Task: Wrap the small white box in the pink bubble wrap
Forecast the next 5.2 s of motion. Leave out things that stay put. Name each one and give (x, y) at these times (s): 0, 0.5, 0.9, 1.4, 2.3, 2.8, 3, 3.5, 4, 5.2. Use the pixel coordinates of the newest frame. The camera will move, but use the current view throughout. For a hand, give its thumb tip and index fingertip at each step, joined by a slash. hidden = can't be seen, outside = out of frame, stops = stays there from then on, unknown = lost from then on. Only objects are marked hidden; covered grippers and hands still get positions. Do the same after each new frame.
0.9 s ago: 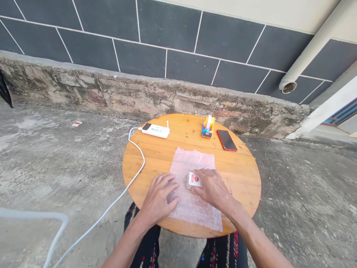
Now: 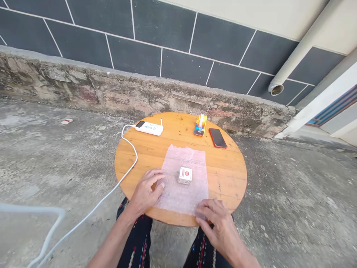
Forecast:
pink bubble wrap sheet: (182, 180) (182, 180) (182, 180) (182, 180) (182, 182) (185, 167) (186, 167) (188, 172) (186, 176) (187, 168)
left hand: (161, 183)/(167, 178) (162, 183)/(166, 179) (174, 214)/(184, 203) (176, 209)/(180, 212) (178, 209)/(180, 213) (183, 185)/(185, 186) (182, 186)/(185, 181) (177, 187)/(181, 193) (174, 191)/(178, 196) (185, 168)/(185, 171)
right hand: (201, 217)/(195, 214) (199, 212)/(193, 213) (198, 208)/(192, 212) (194, 182)/(189, 169) (191, 177)/(185, 166) (203, 187)/(200, 185) (204, 184)/(202, 187) (192, 178)/(187, 163) (192, 176)/(186, 163) (204, 177)/(202, 167)

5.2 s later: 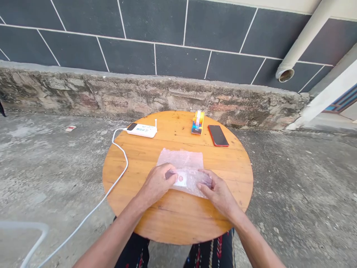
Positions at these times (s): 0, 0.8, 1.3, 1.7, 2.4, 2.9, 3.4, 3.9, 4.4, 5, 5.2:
pink bubble wrap sheet: (181, 173) (181, 181) (181, 179) (177, 178) (178, 177) (179, 176) (177, 177) (175, 177) (176, 176) (179, 174) (180, 173)
left hand: (176, 175)/(177, 178) (173, 183)/(176, 182) (175, 181)/(177, 181) (156, 179)/(157, 178) (158, 187)/(154, 196) (160, 188)/(156, 193) (157, 190)/(154, 195) (156, 188)/(149, 175) (162, 187)/(162, 189) (167, 185)/(170, 188) (170, 191)/(171, 191)
right hand: (199, 184)/(198, 172) (214, 190)/(213, 181) (184, 197)/(175, 191) (183, 194)/(177, 192) (184, 194)/(177, 193) (184, 193)/(178, 193) (183, 192)/(176, 191) (182, 195)/(174, 192) stops

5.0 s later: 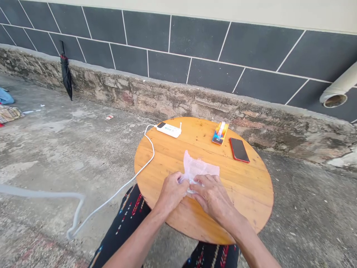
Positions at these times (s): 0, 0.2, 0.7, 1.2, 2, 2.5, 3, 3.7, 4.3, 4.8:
pink bubble wrap sheet: (197, 174) (199, 173) (202, 174) (203, 176) (206, 183) (204, 182) (204, 182) (203, 180) (203, 180) (201, 175)
left hand: (186, 181)/(187, 185) (188, 186)/(189, 187) (188, 189)/(194, 192) (191, 191)/(197, 197) (191, 194)/(195, 201) (188, 193)/(196, 200) (189, 193)/(195, 201) (195, 192)/(195, 201) stops
right hand: (196, 193)/(190, 189) (196, 194)/(191, 191) (199, 194)/(195, 173) (198, 195)/(197, 172) (225, 200)/(224, 196) (216, 199)/(216, 196) (209, 192)/(209, 199) (208, 194)/(213, 199) (206, 191)/(207, 197) (200, 194)/(200, 189)

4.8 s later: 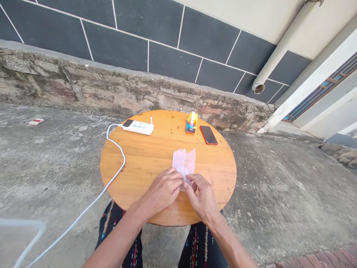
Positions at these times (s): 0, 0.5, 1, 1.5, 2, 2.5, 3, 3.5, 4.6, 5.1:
right hand: (187, 184)/(185, 180) (187, 189)/(185, 169) (188, 185)/(185, 166) (188, 187)/(184, 166) (190, 189)/(185, 167) (193, 165)/(185, 161) (194, 165)/(187, 164) (195, 167)/(190, 169) (190, 168)/(182, 164) (189, 194)/(185, 177)

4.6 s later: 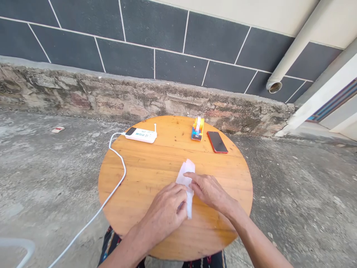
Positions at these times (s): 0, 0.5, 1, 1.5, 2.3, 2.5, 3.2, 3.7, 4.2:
pink bubble wrap sheet: (186, 186) (187, 188) (185, 196) (184, 198) (181, 199) (181, 198) (181, 200) (179, 198) (178, 196)
left hand: (182, 202)/(185, 208) (182, 205)/(185, 212) (182, 217)/(186, 225) (181, 214)/(185, 222) (183, 206)/(184, 205) (180, 199)/(182, 201) (175, 190)/(174, 196) (173, 191)/(172, 197) (169, 190)/(169, 195)
right hand: (195, 185)/(186, 179) (193, 218)/(188, 197) (192, 224)/(183, 209) (193, 224)/(182, 214) (191, 217)/(182, 208) (190, 216)/(182, 206) (193, 220)/(184, 212) (189, 216)/(183, 204) (183, 205)/(182, 203)

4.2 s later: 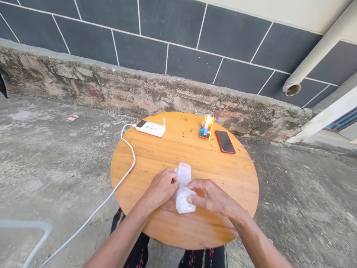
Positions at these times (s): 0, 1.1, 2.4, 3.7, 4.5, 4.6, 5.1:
small white box with red logo: hidden hidden (185, 198) (183, 194) (184, 186) (184, 189) (182, 196)
left hand: (176, 183)/(175, 187) (169, 197)/(183, 191) (178, 206)/(186, 188) (175, 186)/(181, 177) (178, 179)/(182, 181) (178, 181)/(182, 185) (180, 192)/(182, 184)
right hand: (189, 198)/(188, 196) (196, 213)/(189, 201) (187, 195)/(187, 197) unknown

